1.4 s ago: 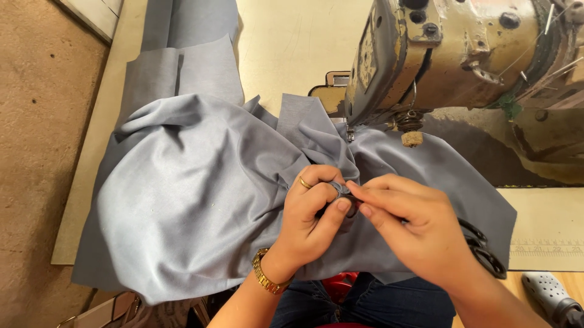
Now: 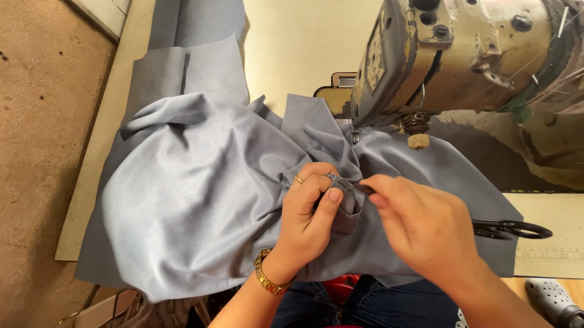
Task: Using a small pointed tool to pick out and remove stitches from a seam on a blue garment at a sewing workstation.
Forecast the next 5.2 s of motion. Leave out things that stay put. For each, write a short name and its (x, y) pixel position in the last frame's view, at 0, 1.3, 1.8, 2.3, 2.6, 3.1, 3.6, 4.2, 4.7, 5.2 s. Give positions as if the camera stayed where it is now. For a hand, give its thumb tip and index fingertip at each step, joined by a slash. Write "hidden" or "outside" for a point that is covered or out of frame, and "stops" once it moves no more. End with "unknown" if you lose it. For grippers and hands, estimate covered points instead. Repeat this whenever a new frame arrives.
black-handled tailor's scissors: (474, 226) (451, 232) (439, 233) (453, 234) (453, 237) (473, 215) (448, 222) (456, 223) (451, 226) (459, 222)
left hand: (335, 189)/(336, 198) (339, 191)/(336, 201) (337, 192)/(337, 202) (342, 194)/(341, 200) (342, 193)/(341, 199) (336, 189)/(338, 193) (338, 195)/(337, 201) (325, 190)/(325, 205) (327, 189)/(323, 192) (333, 202)/(331, 200)
right hand: (378, 196)/(369, 185) (367, 192)/(352, 179) (362, 195)/(344, 176) (377, 198)/(349, 179) (373, 200)/(350, 179) (385, 184)/(357, 165) (363, 182)/(369, 190) (367, 183)/(360, 166) (365, 191)/(366, 174) (373, 188)/(368, 190)

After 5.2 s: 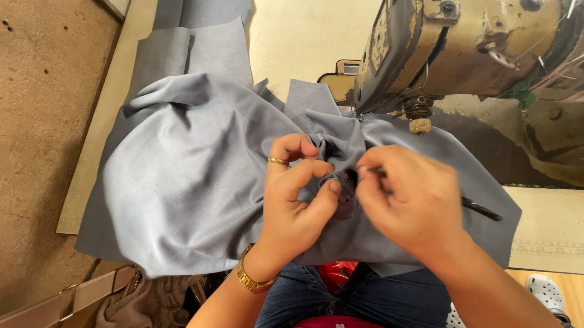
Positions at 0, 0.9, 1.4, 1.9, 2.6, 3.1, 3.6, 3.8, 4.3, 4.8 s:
blue-grey garment: (254, 175) (255, 179) (255, 179) (256, 178) (255, 178) (265, 177) (257, 182) (262, 200) (267, 199) (261, 183)
black-handled tailor's scissors: (456, 200) (472, 199) (468, 196) (465, 206) (415, 246) (453, 194) (462, 174) (450, 175) stops
left hand: (332, 181)/(330, 178) (333, 184)/(331, 180) (335, 186)/(334, 184) (336, 188)/(335, 185) (320, 185)/(331, 187) (254, 94)/(256, 99) (280, 101)/(279, 107) (321, 144)/(322, 145) (329, 148)/(324, 146) (317, 151)/(318, 158)
right hand: (373, 169)/(367, 171) (388, 182)/(385, 185) (388, 191)/(381, 190) (370, 189)/(372, 183) (353, 202)/(351, 218) (382, 160)/(372, 171) (374, 147)/(381, 152) (334, 155)/(336, 144) (327, 154)/(332, 150) (337, 146)/(344, 153)

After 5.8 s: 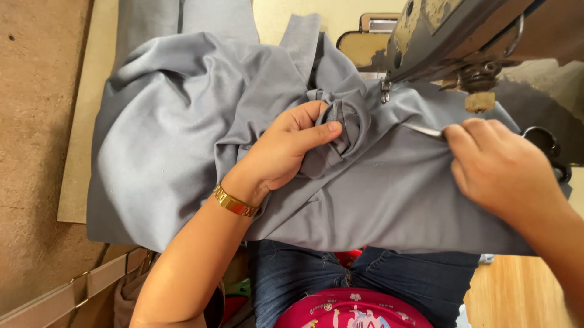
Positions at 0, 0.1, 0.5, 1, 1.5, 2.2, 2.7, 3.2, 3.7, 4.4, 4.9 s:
black-handled tailor's scissors: (506, 150) (509, 149) (474, 199) (466, 203) (435, 198) (435, 156) (448, 176) (460, 201) (456, 200) (446, 160) (460, 194)
left hand: (341, 124)/(345, 127) (341, 124)/(344, 127) (341, 125)/(338, 129) (339, 125)/(337, 126) (339, 121)/(336, 122) (341, 116)/(341, 122) (335, 107)/(328, 124) (340, 119)/(328, 126) (342, 122)/(326, 128) (344, 125)/(331, 137) (337, 117)/(326, 130)
right hand: (461, 148)/(456, 132) (470, 146)/(456, 123) (415, 164)/(381, 127) (401, 165)/(367, 129) (381, 160)/(352, 111) (360, 115)/(386, 128) (381, 136)/(360, 92) (390, 153)/(353, 115) (379, 148)/(354, 114) (367, 124)/(383, 130) (384, 145)/(361, 102)

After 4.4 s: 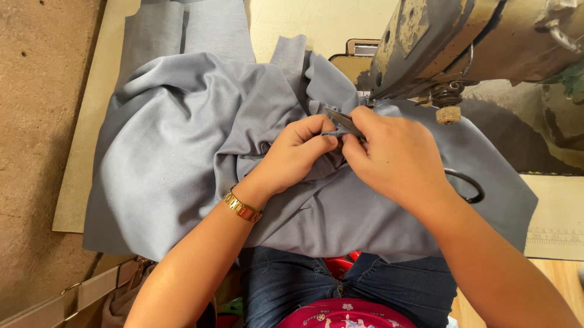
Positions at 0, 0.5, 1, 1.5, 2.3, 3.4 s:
black-handled tailor's scissors: (424, 166) (439, 195) (441, 198) (443, 198) (427, 172) (425, 167)
right hand: (356, 137)/(370, 142) (372, 155)/(350, 117) (374, 159)/(342, 125) (374, 159)/(342, 126) (351, 141)/(350, 128) (356, 137)/(377, 148)

